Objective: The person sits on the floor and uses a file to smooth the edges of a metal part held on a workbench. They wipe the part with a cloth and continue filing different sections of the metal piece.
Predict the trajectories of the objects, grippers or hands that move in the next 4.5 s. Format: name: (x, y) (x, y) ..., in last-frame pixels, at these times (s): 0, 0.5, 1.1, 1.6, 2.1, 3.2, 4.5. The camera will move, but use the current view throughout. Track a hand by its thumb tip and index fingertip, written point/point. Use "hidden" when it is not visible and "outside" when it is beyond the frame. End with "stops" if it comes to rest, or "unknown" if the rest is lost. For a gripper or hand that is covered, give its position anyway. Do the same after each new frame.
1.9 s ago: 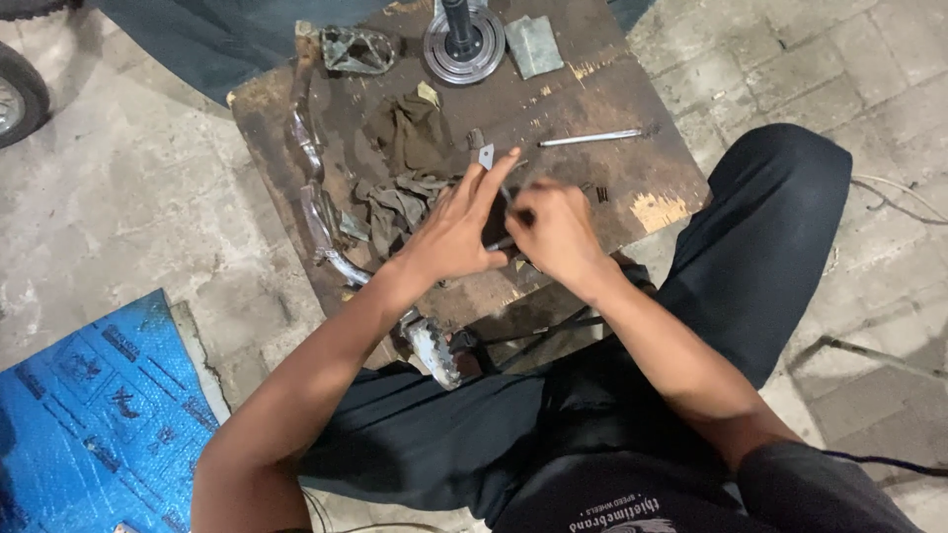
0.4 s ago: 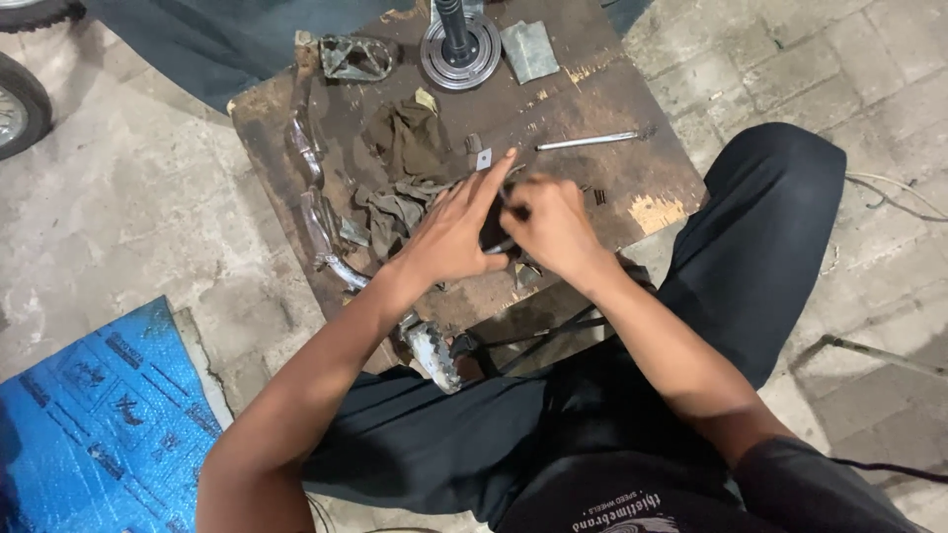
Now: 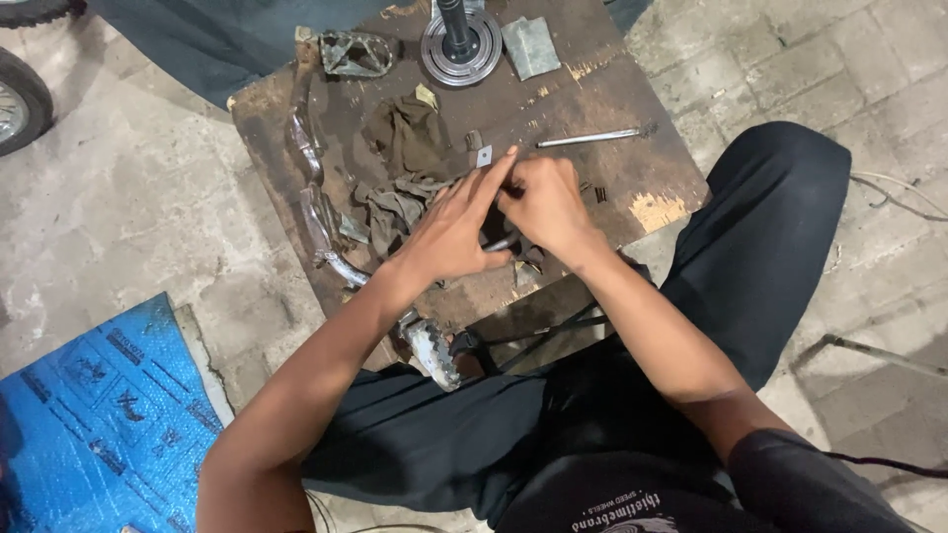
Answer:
small piece of sandpaper: (511, 191) (514, 180) (522, 191) (523, 203) (524, 218) (524, 228) (526, 233)
right hand: (504, 195)/(504, 194) (509, 180)/(511, 196) (513, 200)/(514, 194) (511, 207)/(516, 204) (519, 221)/(521, 213) (525, 229)/(523, 224) (526, 233)/(526, 229)

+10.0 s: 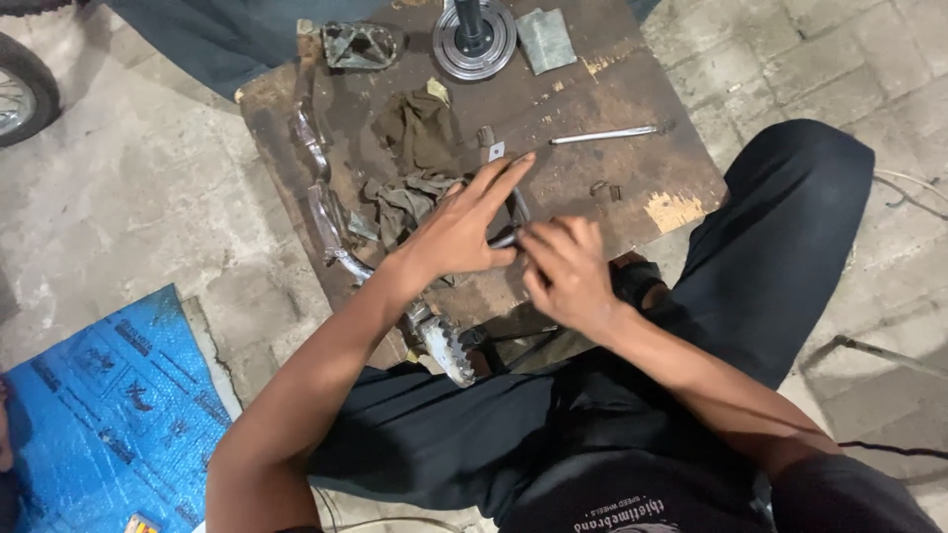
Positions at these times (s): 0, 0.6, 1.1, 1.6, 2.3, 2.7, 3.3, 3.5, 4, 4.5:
left hand: (509, 249)/(530, 157) (501, 251)/(524, 175) (501, 249)/(522, 188) (502, 248)/(522, 188) (504, 245)/(524, 183) (499, 249)/(523, 187) stops
right hand: (524, 255)/(516, 239) (515, 262)/(518, 228) (505, 274)/(504, 233) (519, 263)/(517, 225) (517, 266)/(517, 244) (525, 246)/(522, 232) (520, 248)/(520, 242) (535, 234)/(532, 233) (529, 230)/(529, 230) (518, 229)/(517, 228)

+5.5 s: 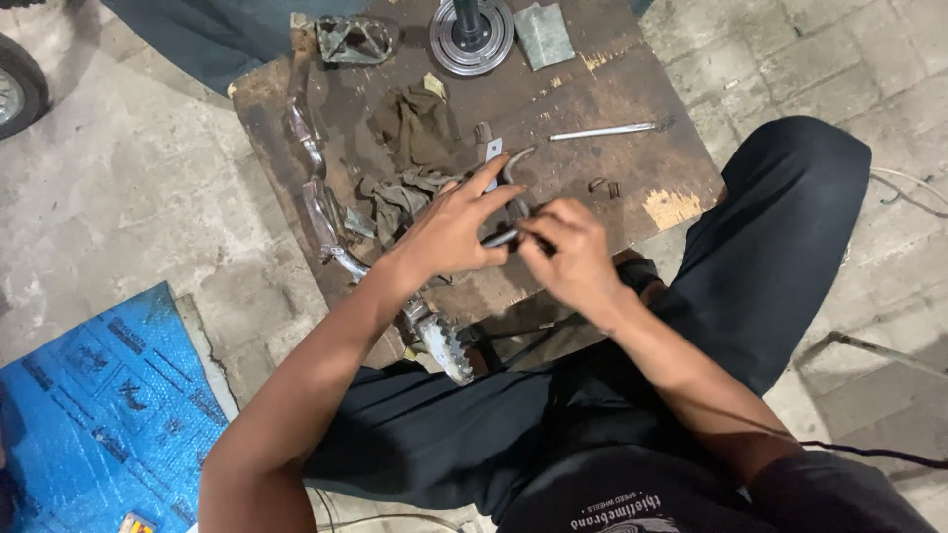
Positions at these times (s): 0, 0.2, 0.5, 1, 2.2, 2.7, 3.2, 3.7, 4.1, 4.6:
small piece of sandpaper: (523, 231) (513, 239) (525, 234) (502, 245) (501, 240) (495, 243) (509, 236) stops
right hand: (521, 233)/(518, 230) (516, 242)/(510, 237) (523, 237)/(517, 232) (509, 248)/(502, 244) (511, 251)/(500, 236) (512, 273)/(495, 247) (526, 263)/(505, 237) (524, 255)/(506, 233) stops

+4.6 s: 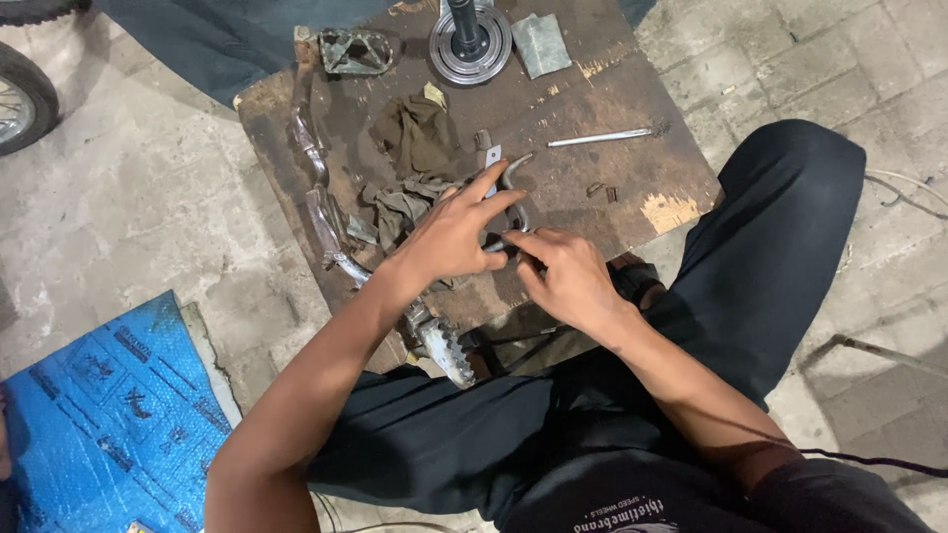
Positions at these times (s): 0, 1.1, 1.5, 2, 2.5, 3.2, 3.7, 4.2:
small piece of sandpaper: (508, 240) (499, 248) (502, 244) (511, 241) (528, 229) (529, 224) (527, 215) (519, 233)
right hand: (525, 256)/(506, 235) (518, 272)/(498, 248) (521, 264)/(500, 247) (521, 250)/(505, 245) (533, 239)/(524, 226) (534, 232)/(534, 224) (527, 230)/(530, 222) (524, 244)/(527, 237)

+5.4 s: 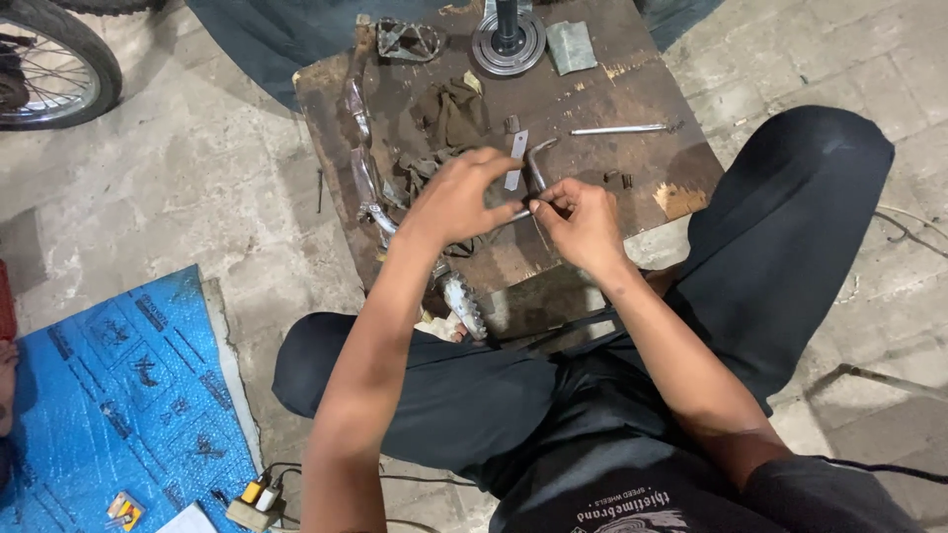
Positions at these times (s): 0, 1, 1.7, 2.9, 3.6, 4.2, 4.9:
small piece of sandpaper: (536, 201) (538, 166) (523, 104) (532, 169) (523, 168) (522, 165) (509, 184)
left hand: (510, 209)/(518, 168) (497, 211)/(496, 214) (495, 197)/(497, 193) (500, 196)/(494, 189) (494, 193)/(496, 185) (495, 195)/(490, 194) (494, 199)/(491, 199)
right hand: (539, 207)/(542, 202) (540, 172)/(538, 167) (524, 109)/(525, 103) (537, 176)/(539, 167) (527, 176)/(526, 169) (524, 174)/(525, 165) (514, 188)/(513, 178)

